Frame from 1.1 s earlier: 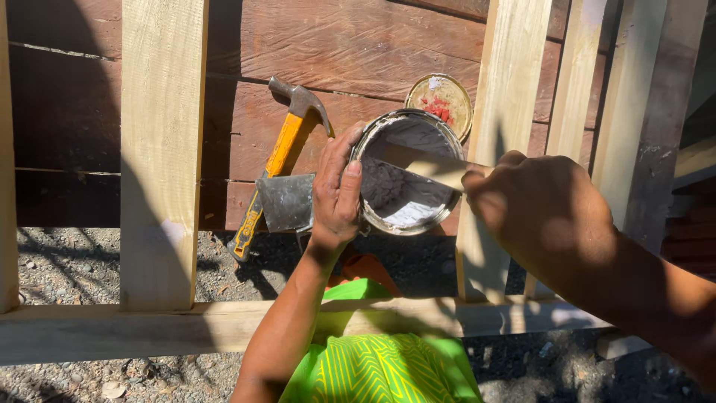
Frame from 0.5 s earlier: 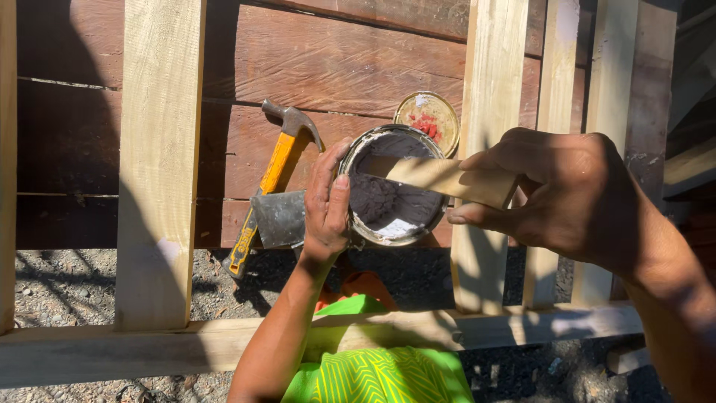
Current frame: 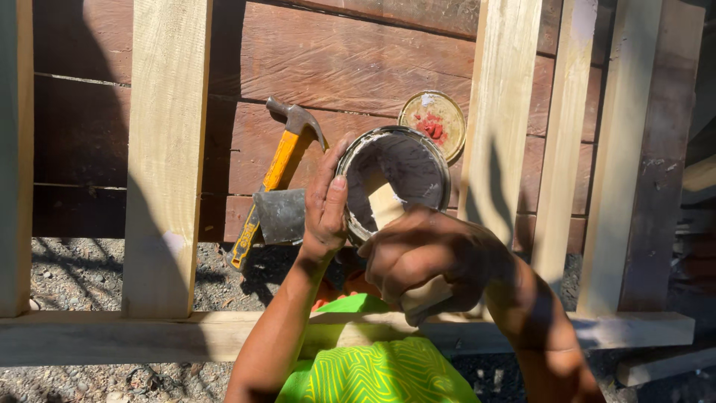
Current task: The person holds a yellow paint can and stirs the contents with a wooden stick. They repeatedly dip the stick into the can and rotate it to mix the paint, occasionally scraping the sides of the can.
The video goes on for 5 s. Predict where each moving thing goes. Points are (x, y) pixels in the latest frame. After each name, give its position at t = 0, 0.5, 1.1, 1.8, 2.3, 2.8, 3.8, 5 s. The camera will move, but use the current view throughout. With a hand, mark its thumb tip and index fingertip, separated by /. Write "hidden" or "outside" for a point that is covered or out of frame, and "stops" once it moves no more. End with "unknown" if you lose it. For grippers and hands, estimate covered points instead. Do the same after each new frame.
yellow paint can: (392, 185) (389, 194) (389, 198) (384, 195) (351, 186) (366, 191) (397, 202) (388, 203)
wooden stirring stick: (397, 229) (448, 207) (440, 214) (432, 229) (435, 256) (401, 275) (433, 233) (404, 206)
left hand: (342, 181)/(347, 145) (352, 181)/(357, 145) (354, 181)/(359, 145) (348, 181)/(355, 143) (311, 175)/(315, 138) unknown
right hand: (439, 291)/(411, 289) (541, 282)/(496, 247) (532, 271)/(502, 247) (533, 307)/(495, 282) (426, 340)/(430, 321) (380, 284)/(386, 274) (494, 296)/(477, 295) (440, 263)/(440, 270)

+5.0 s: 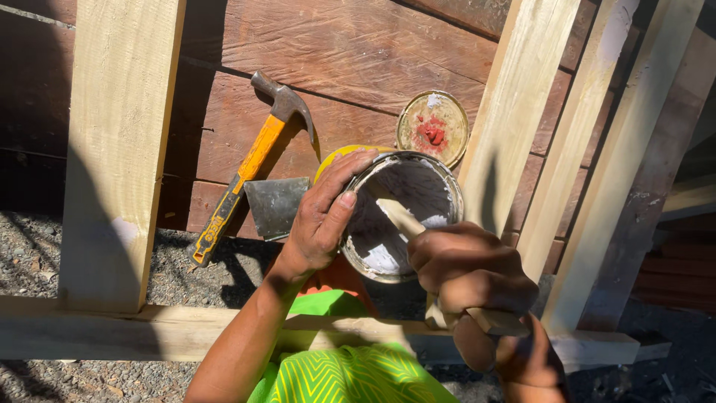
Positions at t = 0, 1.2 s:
wooden stirring stick: (420, 235) (428, 273)
left hand: (351, 196)/(367, 162) (351, 180)/(367, 145)
right hand: (462, 315)/(455, 311) (451, 370)/(439, 332)

